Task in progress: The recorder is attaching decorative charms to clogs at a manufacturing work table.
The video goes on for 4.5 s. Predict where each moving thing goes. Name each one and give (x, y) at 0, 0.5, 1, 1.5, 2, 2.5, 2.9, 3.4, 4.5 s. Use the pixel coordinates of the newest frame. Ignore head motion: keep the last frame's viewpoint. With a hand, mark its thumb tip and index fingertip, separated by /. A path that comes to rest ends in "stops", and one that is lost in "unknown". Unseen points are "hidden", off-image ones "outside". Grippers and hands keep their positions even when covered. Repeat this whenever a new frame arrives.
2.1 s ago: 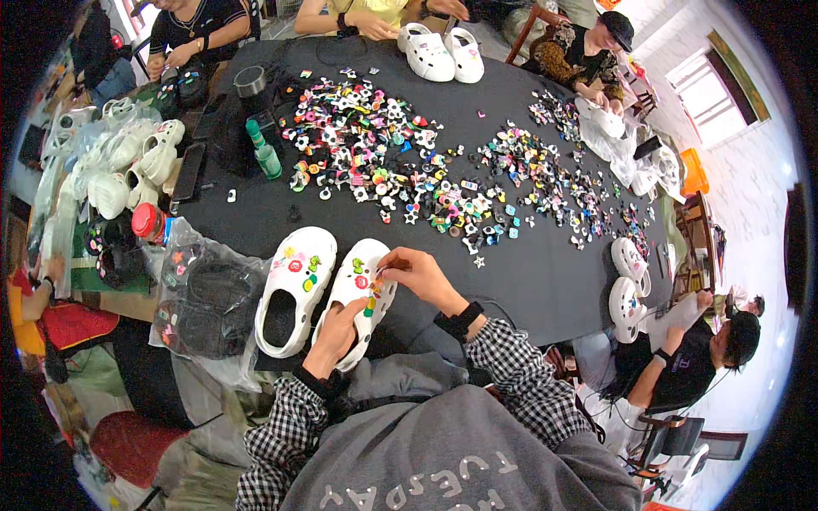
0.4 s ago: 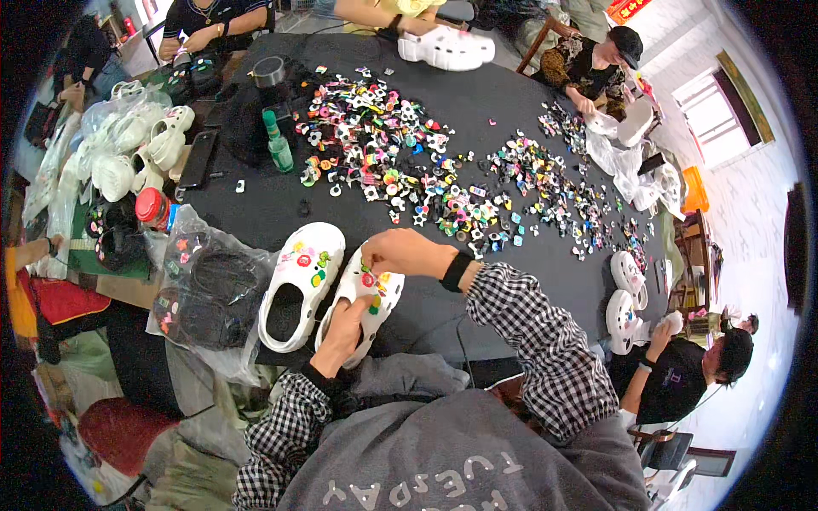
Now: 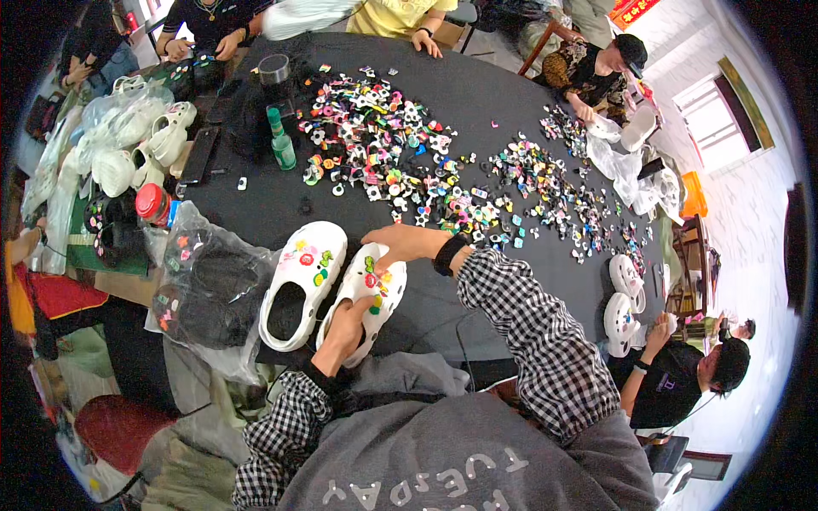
left hand: (369, 297)/(375, 298) (370, 296)/(375, 294) (369, 320)/(372, 305) (278, 305)/(286, 290) (289, 269)/(306, 259) (302, 274)/(312, 267) (311, 276)/(312, 263) (310, 274)/(309, 265) (300, 282)/(305, 279)
right hand: (378, 272)/(359, 237) (379, 271)/(367, 241) (405, 293)/(406, 258) (408, 300)/(410, 264) (411, 307)/(412, 274) (461, 269)/(462, 248) (466, 227)/(464, 219) (459, 207)/(457, 201) (406, 247)/(401, 241)

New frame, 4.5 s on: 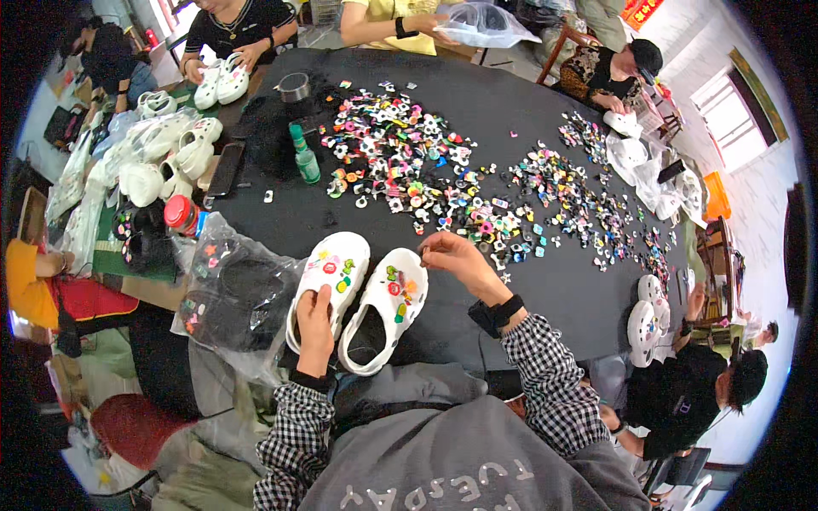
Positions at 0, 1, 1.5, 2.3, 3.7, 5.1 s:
white clog with charms: (386, 308) (386, 308) (388, 309) (407, 317) (408, 316) (395, 305)
small brown shoe charm: (423, 250) (363, 252) (380, 276) (411, 283) (411, 287) (388, 276)
left hand: (324, 288)/(329, 286) (338, 301)/(345, 300) (357, 335)/(360, 315) (400, 301)/(413, 294) (400, 302)/(406, 305) (381, 303)/(390, 318)
right hand: (423, 255)/(419, 250) (368, 259)/(367, 251) (384, 272)/(384, 264) (417, 285)/(417, 277) (413, 294)/(417, 283) (432, 289)/(431, 265)

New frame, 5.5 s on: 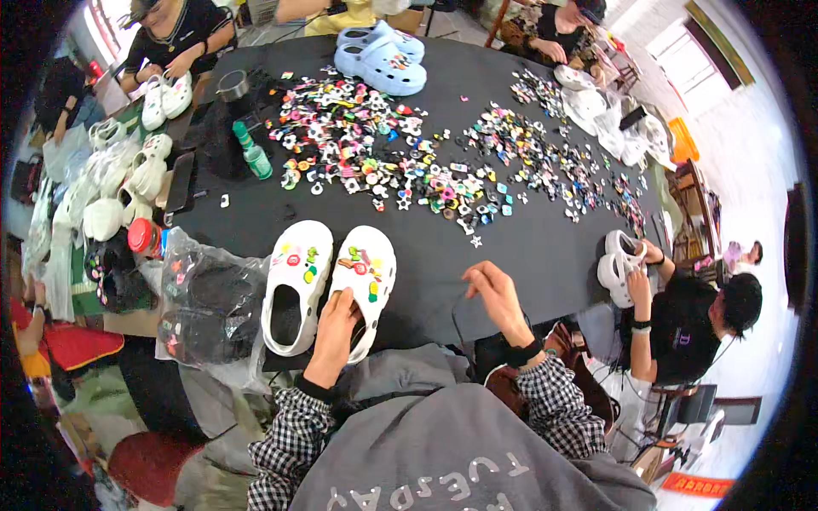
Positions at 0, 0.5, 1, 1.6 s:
left hand: (347, 292)/(359, 288) (443, 344)/(450, 336) (465, 400)/(469, 396) (454, 382)/(448, 359)
right hand: (474, 275)/(466, 282) (504, 350)/(497, 346) (486, 377)/(486, 368) (487, 376)/(491, 377)

